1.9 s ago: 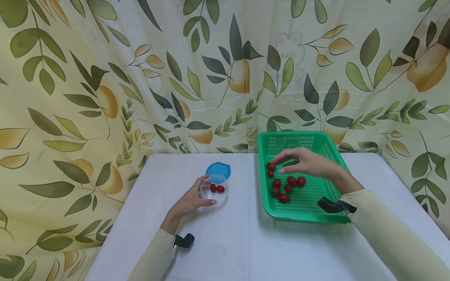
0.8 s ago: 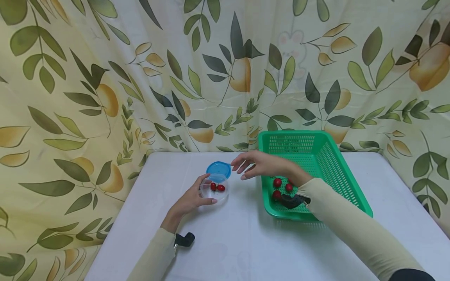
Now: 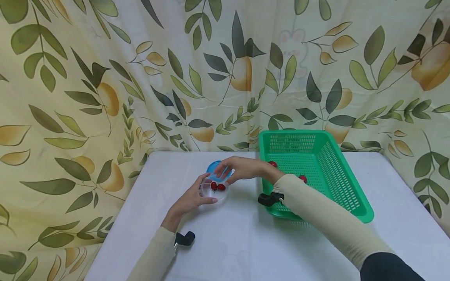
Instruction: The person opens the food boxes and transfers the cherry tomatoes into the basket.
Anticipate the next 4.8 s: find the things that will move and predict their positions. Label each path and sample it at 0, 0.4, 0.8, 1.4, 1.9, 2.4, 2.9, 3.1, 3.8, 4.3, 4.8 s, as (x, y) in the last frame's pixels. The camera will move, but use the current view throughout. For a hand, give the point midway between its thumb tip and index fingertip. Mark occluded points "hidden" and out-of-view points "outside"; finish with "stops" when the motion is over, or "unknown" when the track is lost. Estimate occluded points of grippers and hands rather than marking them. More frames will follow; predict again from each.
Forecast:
cherry tomato with green stem: (214, 186) (214, 186) (214, 186) hidden hidden (214, 191) (213, 188) (214, 188) (217, 186) (221, 186) (225, 182)
right hand: (227, 180) (223, 186) (218, 187) (218, 190) (219, 195) (219, 199) (220, 192) (220, 190) (222, 187) (227, 187) (231, 184)

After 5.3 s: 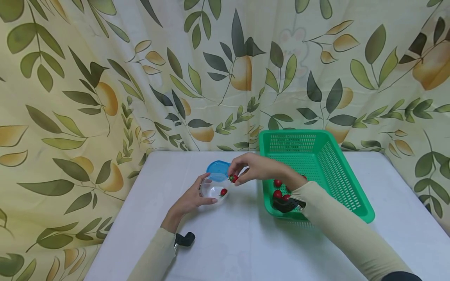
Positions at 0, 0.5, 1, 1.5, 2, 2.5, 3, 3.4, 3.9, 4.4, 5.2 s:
cherry tomato with green stem: (233, 178) (244, 178) (259, 173) (273, 169) (282, 166) (275, 176) stops
right hand: (239, 180) (250, 179) (264, 174) (276, 171) (286, 167) (290, 164) (280, 164) (264, 169) (248, 172) (235, 174) (220, 184)

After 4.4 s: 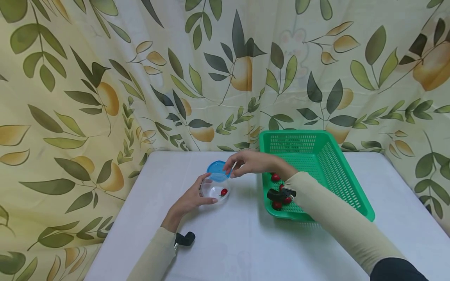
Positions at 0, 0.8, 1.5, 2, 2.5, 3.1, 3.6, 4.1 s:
cherry tomato: (224, 192) (224, 192) (224, 192) (215, 190) (214, 191) (216, 191) (217, 193) (220, 191)
right hand: (235, 174) (220, 184) (216, 192) (220, 197) (221, 199) (222, 198) (223, 195) (226, 192)

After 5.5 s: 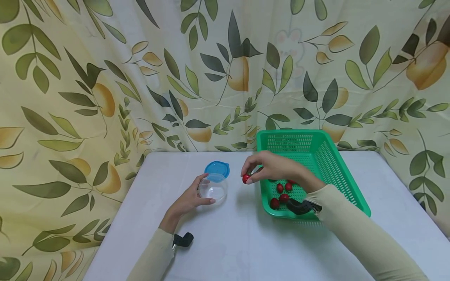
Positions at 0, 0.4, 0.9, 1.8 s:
cherry tomato: (246, 179) (260, 176) (272, 176) (280, 188)
right hand: (252, 179) (266, 177) (278, 176) (289, 179)

